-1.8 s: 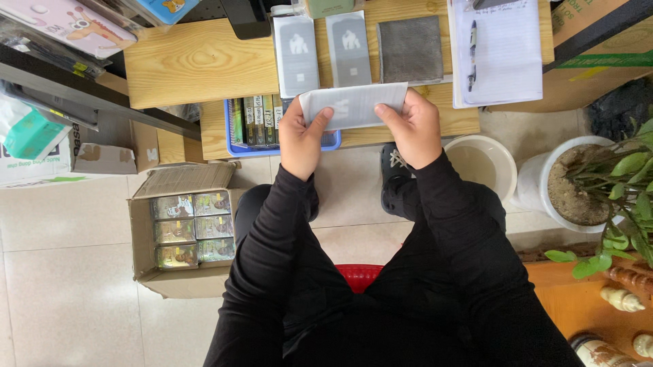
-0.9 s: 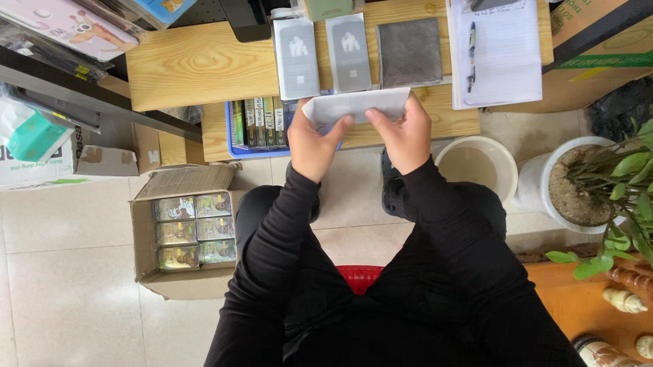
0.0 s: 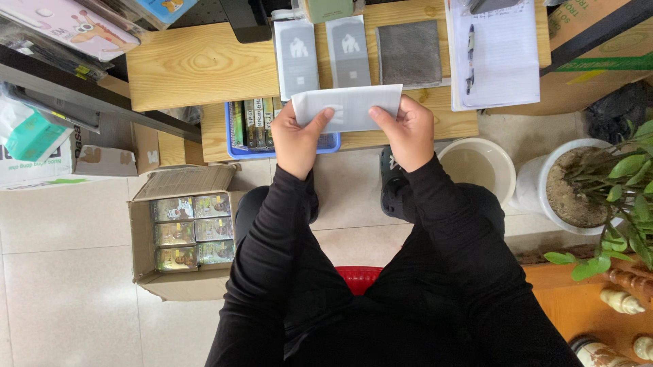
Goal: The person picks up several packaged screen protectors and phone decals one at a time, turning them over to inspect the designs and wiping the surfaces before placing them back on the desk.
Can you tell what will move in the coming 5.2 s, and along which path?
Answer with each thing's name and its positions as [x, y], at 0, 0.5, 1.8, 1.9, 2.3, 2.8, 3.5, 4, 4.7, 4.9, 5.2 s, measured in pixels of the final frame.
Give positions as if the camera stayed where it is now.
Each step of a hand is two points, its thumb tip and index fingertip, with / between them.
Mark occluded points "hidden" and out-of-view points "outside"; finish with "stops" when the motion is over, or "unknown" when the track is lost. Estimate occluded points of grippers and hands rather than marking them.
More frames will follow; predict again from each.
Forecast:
screen protector packaged in translucent white sleeve: [347, 108] [346, 106] [296, 57] stops
translucent white sleeve: [348, 53] [348, 53] [348, 53] [348, 53] [348, 53] [346, 55] [348, 84] [323, 125] [338, 134] [361, 148] [379, 172]
black screen protector with gorilla print: hidden hidden hidden hidden hidden hidden hidden hidden [335, 74] [367, 90] [394, 116]
left hand: [332, 114]/[323, 110] [323, 109]/[321, 109] [294, 84]/[286, 70] [296, 85]/[284, 70] [321, 90]/[288, 72] [335, 111]/[318, 96] [325, 105]/[331, 97] [285, 99]/[345, 96] [307, 105]/[362, 117] [339, 117]/[383, 130] [354, 135]/[386, 144]
right hand: [370, 112]/[379, 117] [375, 112]/[378, 123] [360, 139]/[358, 136] [361, 140]/[359, 137] [358, 113]/[365, 113] [354, 79]/[360, 96] [367, 125]/[368, 132] [331, 161]/[334, 168] [357, 148]/[355, 152] [403, 112]/[385, 96] [429, 119]/[390, 86]

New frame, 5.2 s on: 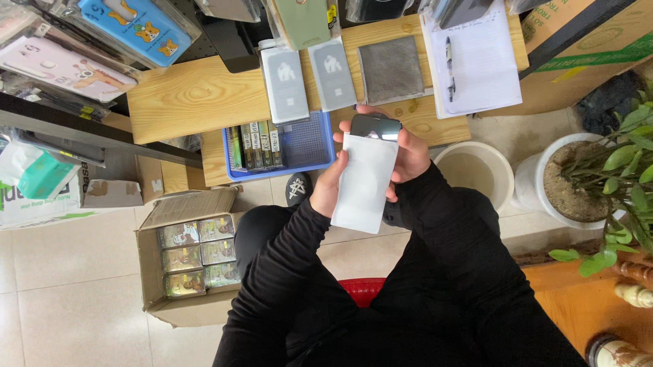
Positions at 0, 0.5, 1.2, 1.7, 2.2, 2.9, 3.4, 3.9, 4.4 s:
translucent white sleeve: [363, 183] [372, 193] [349, 192] [340, 173] [323, 167] [293, 153] [335, 167] [306, 153] [306, 153]
black screen protector with gorilla print: [374, 129] [425, 102] [358, 166] [343, 159] [327, 152] [298, 138] [341, 160] [307, 141] [309, 143]
left hand: [340, 150]/[373, 156] [364, 175]/[408, 179] [335, 145]/[379, 145] [314, 137]/[356, 135] [295, 127]/[341, 121] [267, 125]/[307, 114] [319, 139]/[350, 139] [278, 120]/[320, 115] [278, 126]/[324, 117]
right hand: [403, 130]/[364, 103] [475, 82]/[448, 56] [386, 122]/[362, 102] [356, 152]/[351, 110] [332, 182]/[317, 146] [316, 225]/[293, 195] [354, 162]/[338, 125] [320, 226]/[296, 190] [319, 228]/[294, 203]

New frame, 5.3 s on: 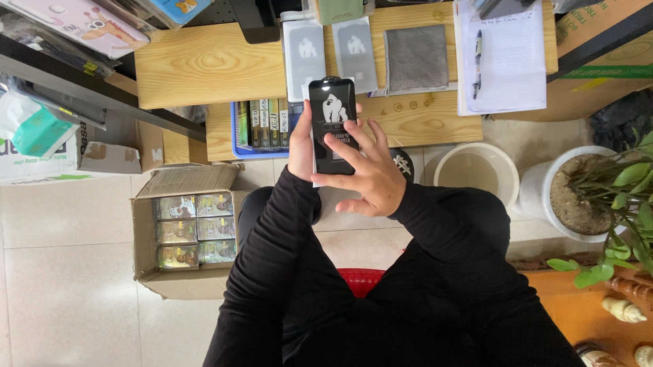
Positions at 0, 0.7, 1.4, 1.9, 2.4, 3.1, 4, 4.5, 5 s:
translucent white sleeve: [330, 138] [358, 161] [330, 140] [354, 158] [360, 157] [354, 153] [317, 133] [295, 126] [304, 125]
black screen protector with gorilla print: [335, 126] [367, 159] [337, 130] [362, 154] [368, 151] [360, 144] [323, 120] [301, 111] [307, 113]
left hand: [306, 99]/[353, 102] [356, 132]/[385, 139] [314, 105]/[355, 107] [344, 125]/[368, 129] [356, 130]/[384, 121] [336, 124]/[377, 123] [295, 103]/[330, 94] [265, 100]/[308, 79] [260, 94]/[315, 76]
right hand: [336, 217]/[312, 187] [388, 161]/[367, 116] [342, 223]/[316, 185] [368, 174]/[347, 131] [379, 163]/[376, 111] [388, 144]/[386, 92] [373, 181]/[346, 132] [372, 189]/[338, 151] [348, 208]/[325, 165]

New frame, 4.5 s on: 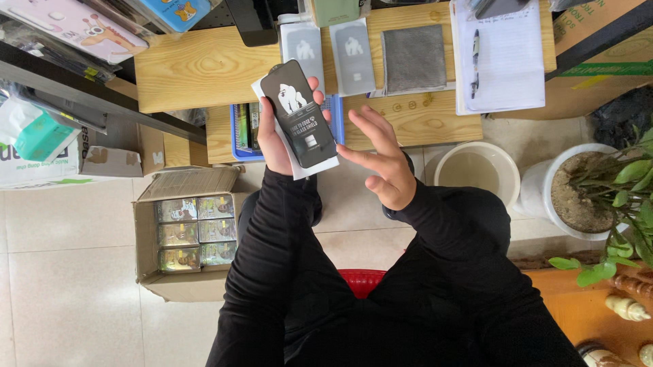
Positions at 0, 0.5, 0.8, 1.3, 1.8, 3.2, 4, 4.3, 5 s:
translucent white sleeve: [294, 127] [303, 127] [308, 128] [301, 128] [302, 127] [352, 152] [337, 136] stops
black screen protector with gorilla print: [299, 113] [306, 114] [312, 116] [303, 115] [310, 118] [365, 152] [402, 138] [396, 144] [393, 140]
left hand: [263, 103]/[306, 81] [258, 96]/[312, 78] [267, 95]/[319, 78] [262, 99]/[300, 78] [267, 98]/[316, 78] [379, 150]/[363, 99] [352, 133]/[339, 92] [365, 142]/[347, 98] [361, 133]/[344, 98]
right hand: [370, 189]/[337, 153] [346, 209]/[323, 167] [345, 210]/[321, 171] [359, 195]/[337, 155] [335, 220]/[315, 179] [376, 153]/[364, 121] [439, 114]/[401, 89] [433, 123]/[387, 103] [427, 107]/[382, 100]

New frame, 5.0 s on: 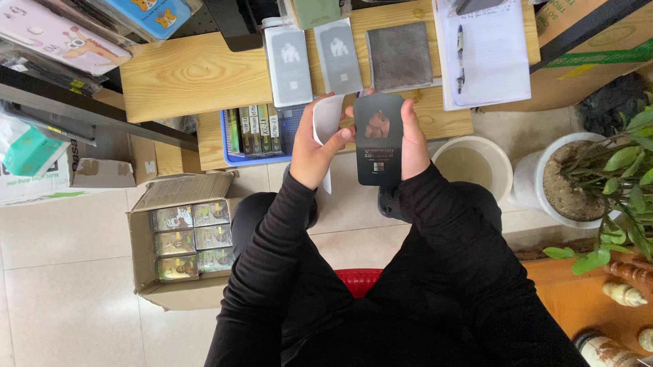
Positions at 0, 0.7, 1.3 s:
left hand: [348, 133]/[329, 99] [330, 120]/[322, 113] [331, 122]/[324, 114]
right hand: [410, 104]/[367, 99] [401, 114]/[364, 100] [418, 105]/[376, 90]

